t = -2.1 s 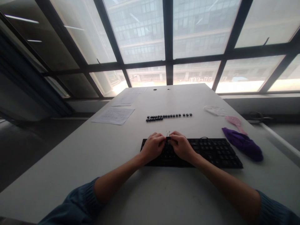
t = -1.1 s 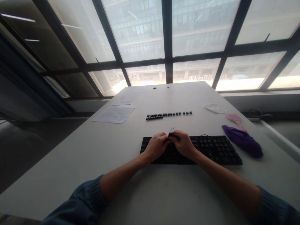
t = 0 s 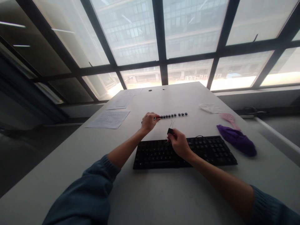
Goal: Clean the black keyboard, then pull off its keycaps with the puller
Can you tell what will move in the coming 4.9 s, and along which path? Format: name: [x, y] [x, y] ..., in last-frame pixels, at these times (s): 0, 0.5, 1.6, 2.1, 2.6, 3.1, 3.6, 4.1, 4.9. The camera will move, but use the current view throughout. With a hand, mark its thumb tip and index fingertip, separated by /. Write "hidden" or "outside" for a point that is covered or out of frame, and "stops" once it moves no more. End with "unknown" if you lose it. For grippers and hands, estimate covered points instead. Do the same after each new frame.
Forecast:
black binder clip keycap puller: [170, 131] [170, 131] [172, 133] [170, 135] [168, 138] [167, 139] [170, 136] [173, 131] [174, 131]
black keycap: hidden hidden hidden hidden hidden hidden hidden [168, 141] [162, 117]
left hand: [160, 119]/[160, 118] [161, 119]/[161, 118] [166, 140]/[168, 141] [165, 141]/[168, 142] [161, 143]/[166, 144] [169, 146]/[168, 146] [169, 143]/[168, 143] [169, 144]/[171, 142] [163, 118]/[164, 118]
right hand: [169, 135]/[169, 137] [169, 135]/[169, 137] [172, 135]/[173, 138] [170, 137]/[172, 142] [170, 140]/[169, 143] [169, 141]/[172, 146] [170, 139]/[171, 142] [172, 135]/[173, 138] [173, 134]/[173, 137]

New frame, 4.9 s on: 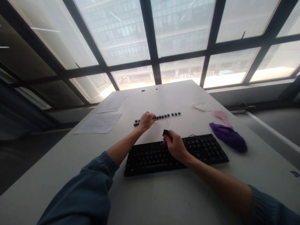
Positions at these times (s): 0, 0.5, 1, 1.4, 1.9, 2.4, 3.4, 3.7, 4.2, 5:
black binder clip keycap puller: [166, 133] [166, 132] [167, 131] [167, 136] [167, 135] [164, 138] [168, 138] [168, 135] [172, 131] [171, 131]
black keycap: hidden hidden hidden hidden hidden hidden hidden hidden [162, 138] [157, 119]
left hand: [156, 120]/[157, 119] [155, 119]/[156, 119] [159, 135]/[162, 135] [164, 142]/[166, 143] [163, 142]/[165, 145] [162, 145]/[163, 148] [165, 145]/[165, 145] [165, 145]/[166, 141] [163, 141]/[164, 137] [159, 119]/[159, 118]
right hand: [165, 136]/[165, 139] [165, 136]/[165, 139] [168, 135]/[167, 137] [167, 138]/[168, 142] [167, 138]/[169, 143] [166, 142]/[168, 146] [166, 141]/[165, 143] [167, 138]/[167, 140] [169, 134]/[169, 137] [169, 134]/[169, 137]

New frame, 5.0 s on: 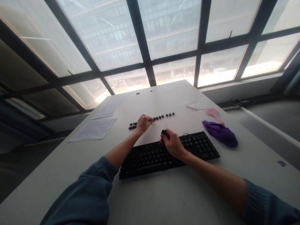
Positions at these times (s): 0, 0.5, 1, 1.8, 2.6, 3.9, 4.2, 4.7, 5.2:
black binder clip keycap puller: [164, 132] [164, 132] [164, 132] [163, 134] [161, 137] [162, 139] [162, 138] [162, 138] [164, 135]
left hand: [153, 121]/[154, 120] [152, 120]/[153, 119] [157, 141]/[160, 140] [157, 143]/[161, 143] [158, 144]/[161, 145] [163, 146]/[163, 146] [163, 146]/[163, 145] [164, 146]/[162, 145] [163, 143]/[163, 142]
right hand: [162, 135]/[162, 138] [162, 135]/[162, 137] [162, 135]/[161, 138] [160, 138]/[161, 139] [160, 140]/[160, 141] [161, 141]/[162, 144] [161, 141]/[164, 144] [161, 141]/[163, 144] [164, 137]/[163, 139]

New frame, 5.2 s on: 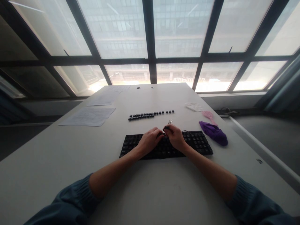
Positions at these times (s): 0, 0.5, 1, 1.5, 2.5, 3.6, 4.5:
black keycap: hidden hidden hidden [163, 133] [155, 116] stops
left hand: [163, 135]/[162, 135] [163, 136]/[164, 135] [163, 137]/[164, 134] [162, 136]/[165, 134] [156, 119]/[157, 117] [155, 111]/[156, 111] [161, 132]/[165, 131]

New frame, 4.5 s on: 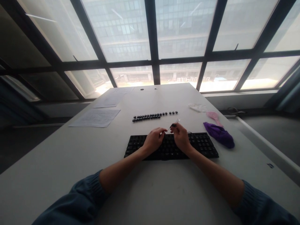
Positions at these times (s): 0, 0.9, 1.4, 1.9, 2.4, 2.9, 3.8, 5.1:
black binder clip keycap puller: [173, 126] [170, 130] [169, 131] [170, 131] [170, 132] [171, 130] [175, 127] [174, 126]
black keycap: hidden hidden hidden hidden hidden hidden [165, 128] [162, 115]
left hand: [164, 134]/[168, 132] [166, 136]/[169, 135] [169, 140]/[170, 139] [170, 140]/[170, 138] [169, 139]/[169, 139] [169, 137]/[169, 137] [165, 129]/[165, 127] [163, 117]/[164, 117]
right hand: [172, 127]/[171, 129] [170, 133]/[170, 135] [169, 134]/[170, 137] [170, 134]/[170, 137] [171, 133]/[170, 136] [171, 132]/[170, 135] [174, 128]/[173, 131] [173, 128]/[172, 132]

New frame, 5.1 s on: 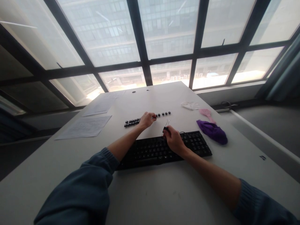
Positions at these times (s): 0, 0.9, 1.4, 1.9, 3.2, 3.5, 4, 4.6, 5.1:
left hand: [155, 119]/[156, 119] [154, 119]/[155, 118] [154, 118]/[155, 117] [154, 118]/[155, 117] [164, 136]/[166, 138] [164, 136]/[165, 137] [162, 140]/[165, 141] [167, 142]/[165, 142] [166, 142]/[166, 141]
right hand: [164, 131]/[164, 134] [164, 131]/[164, 134] [164, 131]/[164, 134] [164, 131]/[164, 135] [169, 130]/[168, 132] [168, 131]/[168, 132] [167, 135]/[167, 139] stops

